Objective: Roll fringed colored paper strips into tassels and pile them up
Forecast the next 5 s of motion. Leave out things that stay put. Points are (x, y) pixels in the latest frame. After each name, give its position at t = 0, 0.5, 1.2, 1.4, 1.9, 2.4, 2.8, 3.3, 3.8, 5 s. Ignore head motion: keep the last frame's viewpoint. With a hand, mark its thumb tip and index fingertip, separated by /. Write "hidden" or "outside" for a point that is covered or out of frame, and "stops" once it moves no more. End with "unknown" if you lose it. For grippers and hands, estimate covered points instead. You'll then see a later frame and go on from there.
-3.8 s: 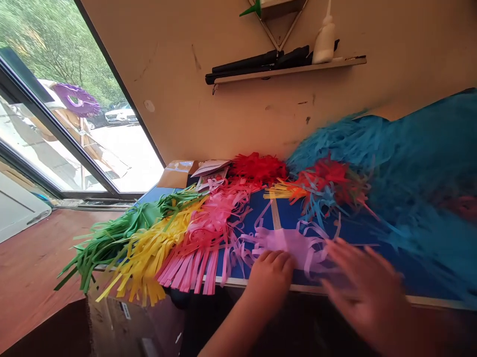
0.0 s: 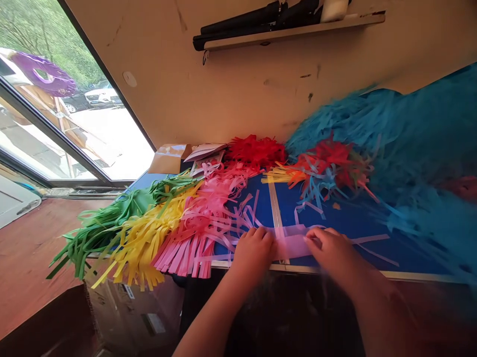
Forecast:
light purple fringed paper sheet: (291, 243) (283, 236) (284, 237) (289, 237) (289, 239) (293, 259) (284, 240) (285, 249) (290, 243) (294, 249)
left hand: (273, 242)/(270, 244) (267, 238)/(264, 240) (269, 229)/(264, 226) (290, 252)/(277, 229) (279, 241)/(273, 233) (293, 270)/(282, 241) (270, 254)/(272, 253) (270, 268)/(263, 256) (296, 273)/(284, 260) (299, 260)/(286, 240)
right hand: (307, 238)/(307, 242) (298, 224)/(298, 230) (304, 225)/(304, 231) (305, 227)/(305, 231) (305, 227)/(305, 232) (310, 252)/(307, 256) (307, 262)/(294, 261) (308, 260)/(304, 268) (303, 255)/(304, 265) (308, 242)/(308, 249)

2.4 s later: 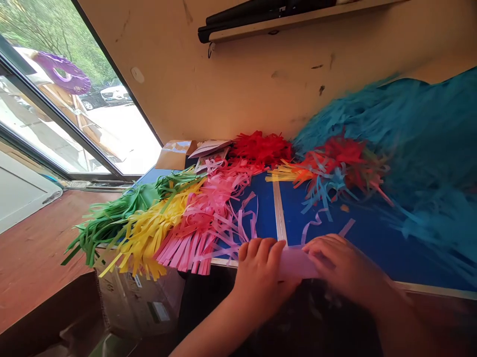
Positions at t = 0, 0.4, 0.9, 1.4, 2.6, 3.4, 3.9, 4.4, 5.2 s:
light purple fringed paper sheet: (294, 262) (285, 241) (286, 250) (292, 245) (296, 251) (299, 252) (294, 256) (288, 255) (285, 250)
left hand: (294, 272)/(283, 242) (270, 254)/(272, 254) (269, 270)/(263, 257) (296, 276)/(285, 262) (301, 263)/(288, 241) (284, 252)/(281, 250) (281, 255)/(283, 248) (266, 251)/(265, 257) (267, 244)/(266, 237)
right hand: (313, 255)/(309, 259) (308, 266)/(295, 263) (310, 263)/(306, 271) (305, 257)/(305, 268) (311, 244)/(311, 251) (311, 240)/(311, 245) (305, 239)/(304, 244) (307, 242)/(301, 235) (303, 239)/(297, 241)

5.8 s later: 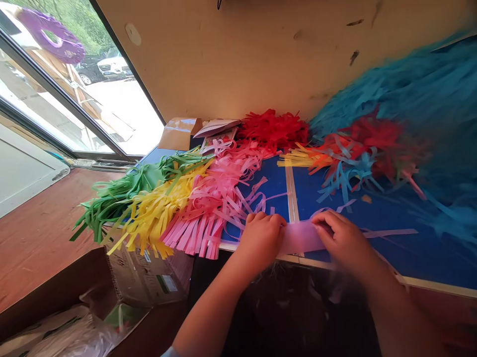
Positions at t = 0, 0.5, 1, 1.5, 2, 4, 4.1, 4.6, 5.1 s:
light purple fringed paper sheet: (300, 237) (295, 236) (297, 237) (298, 235) (299, 234) (302, 233) (303, 233) (289, 234) (301, 235)
left hand: (282, 226)/(284, 226) (273, 228)/(271, 230) (278, 222)/(276, 225) (277, 221)/(274, 224) (276, 219)/(274, 220) (289, 268)/(291, 232) (290, 274)/(292, 234) (284, 290)/(297, 240) (285, 293)/(296, 240)
right hand: (319, 224)/(312, 226) (316, 221)/(309, 222) (324, 229)/(318, 232) (326, 225)/(322, 230) (325, 228)/(323, 229) (266, 266)/(262, 230) (255, 275)/(261, 227) (276, 269)/(297, 226) (420, 252)/(451, 239)

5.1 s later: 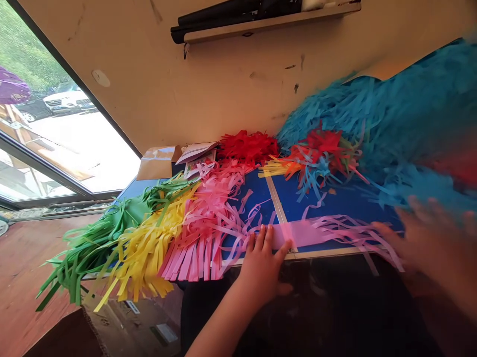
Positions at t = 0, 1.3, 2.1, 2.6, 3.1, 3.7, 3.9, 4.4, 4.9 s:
light purple fringed paper sheet: (292, 235) (297, 248) (296, 244) (297, 245) (303, 244) (294, 241) (293, 241) (290, 240) (288, 239)
left hand: (291, 293)/(290, 240) (292, 267)/(293, 262) (297, 260)/(297, 260) (300, 265)/(296, 257) (296, 259)/(297, 256) (276, 241)/(274, 248) (275, 242)/(271, 247) (272, 238)/(269, 241) (261, 233)/(261, 234)
right hand: (375, 224)/(391, 210) (316, 265)/(302, 256) (318, 256)/(305, 256) (320, 257)/(308, 257) (321, 256)/(313, 258) (305, 230)/(313, 238) (305, 227)/(311, 234) (309, 227)/(310, 230) (316, 227)/(311, 225)

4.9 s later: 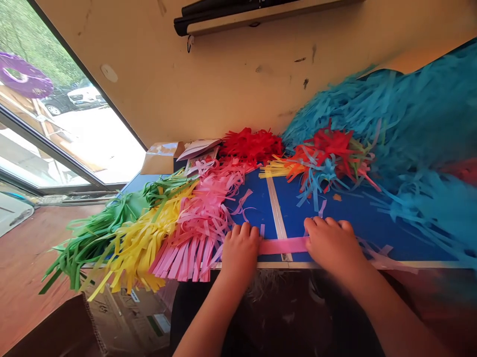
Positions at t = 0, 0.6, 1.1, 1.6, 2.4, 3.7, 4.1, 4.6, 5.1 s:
light purple fringed paper sheet: (283, 246) (295, 244) (286, 245) (288, 247) (293, 248) (284, 238) (293, 237) (283, 237) (286, 242)
left hand: (256, 237)/(255, 238) (273, 241)/(273, 243) (272, 241)/(269, 241) (276, 244)/(271, 243) (286, 260)/(280, 255) (262, 238)/(265, 234) (301, 262)/(289, 231) (286, 267)/(266, 227) (267, 246)/(268, 247)
right hand: (314, 235)/(309, 233) (322, 231)/(311, 231) (277, 279)/(291, 241) (301, 238)/(298, 239) (309, 257)/(308, 264) (305, 228)/(303, 228) (305, 227)/(300, 220) (303, 228)/(297, 226) (308, 246)/(303, 250)

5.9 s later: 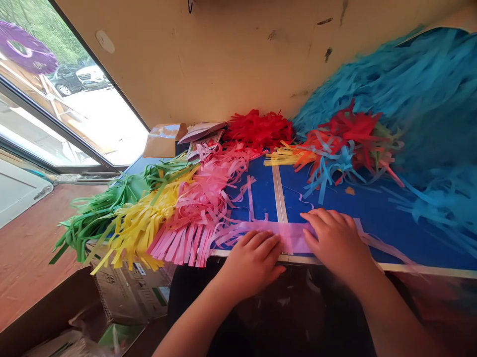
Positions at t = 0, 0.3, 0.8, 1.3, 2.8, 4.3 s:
light purple fringed paper sheet: (291, 237) (292, 235) (286, 232) (283, 232) (289, 252) (290, 247)
left hand: (285, 267)/(284, 245) (280, 256)/(284, 243) (272, 237)/(268, 221) (270, 239)/(262, 215) (292, 296)/(283, 237) (280, 271)/(277, 257)
right hand: (309, 224)/(302, 217) (308, 220)/(304, 225) (307, 223)/(302, 218) (306, 216)/(303, 218) (312, 272)/(301, 273) (326, 270)/(308, 257)

